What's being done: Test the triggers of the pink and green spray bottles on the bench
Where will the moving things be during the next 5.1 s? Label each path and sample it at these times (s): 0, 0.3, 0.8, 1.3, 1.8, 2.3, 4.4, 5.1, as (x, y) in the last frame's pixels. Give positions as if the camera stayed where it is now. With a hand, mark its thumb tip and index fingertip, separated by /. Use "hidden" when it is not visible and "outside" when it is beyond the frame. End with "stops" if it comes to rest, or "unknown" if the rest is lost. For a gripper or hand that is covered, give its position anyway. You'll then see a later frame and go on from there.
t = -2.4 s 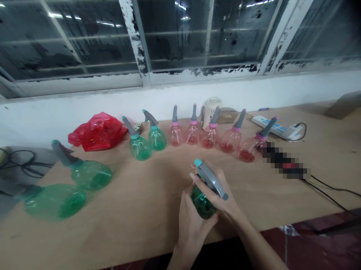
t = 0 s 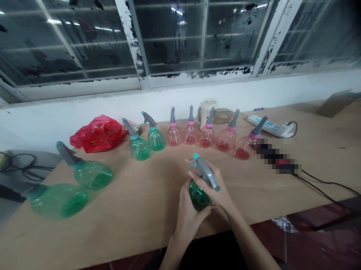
green spray bottle: (200, 192) (201, 192) (200, 191) (201, 192) (200, 193) (200, 193) (192, 193) (143, 194)
right hand: (191, 174)/(188, 162) (189, 171)/(191, 171) (190, 174)/(189, 165) unknown

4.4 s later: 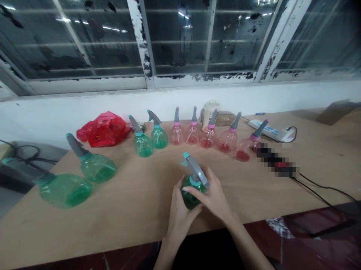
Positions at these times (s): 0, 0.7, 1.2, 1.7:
green spray bottle: (193, 187) (146, 188) (127, 162) (120, 152)
right hand: (186, 187)/(194, 169) (138, 202)/(149, 180) (120, 171)/(136, 153) (110, 162)/(132, 145)

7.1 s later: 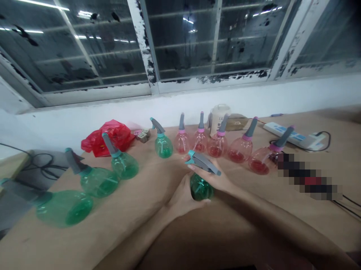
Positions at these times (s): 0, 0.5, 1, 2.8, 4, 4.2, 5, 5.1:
right hand: (190, 166)/(186, 160) (189, 164)/(190, 163) (192, 166)/(188, 161) (192, 169)/(189, 164) (191, 165)/(193, 166) (191, 168)/(190, 165) stops

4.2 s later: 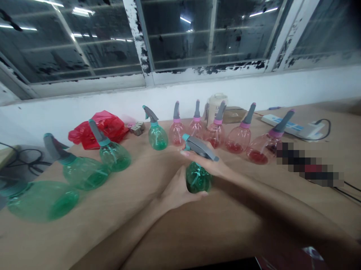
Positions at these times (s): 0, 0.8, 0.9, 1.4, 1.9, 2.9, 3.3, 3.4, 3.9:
green spray bottle: (199, 173) (199, 173) (198, 173) (199, 173) (179, 163) (136, 148) (135, 144) stops
left hand: (206, 195)/(198, 167) (206, 194)/(199, 167) (206, 194)/(199, 168) (207, 195)/(199, 164) (186, 182)/(176, 158) (152, 184)/(150, 189) (155, 187)/(154, 189) stops
right hand: (183, 155)/(183, 152) (183, 155)/(182, 151) (183, 153)/(184, 152) (184, 157)/(181, 149) (171, 170)/(176, 153) (124, 154)/(144, 139) unknown

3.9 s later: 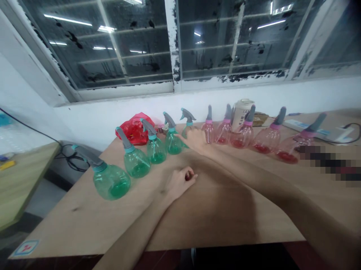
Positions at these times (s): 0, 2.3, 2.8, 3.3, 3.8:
green spray bottle: (189, 130) (235, 163) stops
left hand: (196, 176)/(193, 178) (247, 176)/(232, 152) (248, 178)/(235, 154) (249, 178)/(237, 153) (249, 181)/(237, 154)
right hand: (176, 134)/(187, 133) (228, 148)/(226, 138) (232, 142)/(232, 140) stops

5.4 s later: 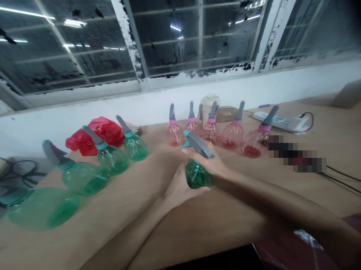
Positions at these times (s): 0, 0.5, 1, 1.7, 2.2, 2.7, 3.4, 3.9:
right hand: (184, 152)/(183, 146) (184, 152)/(182, 146) (184, 151)/(189, 153) (186, 151)/(188, 149) (183, 153)/(184, 148) stops

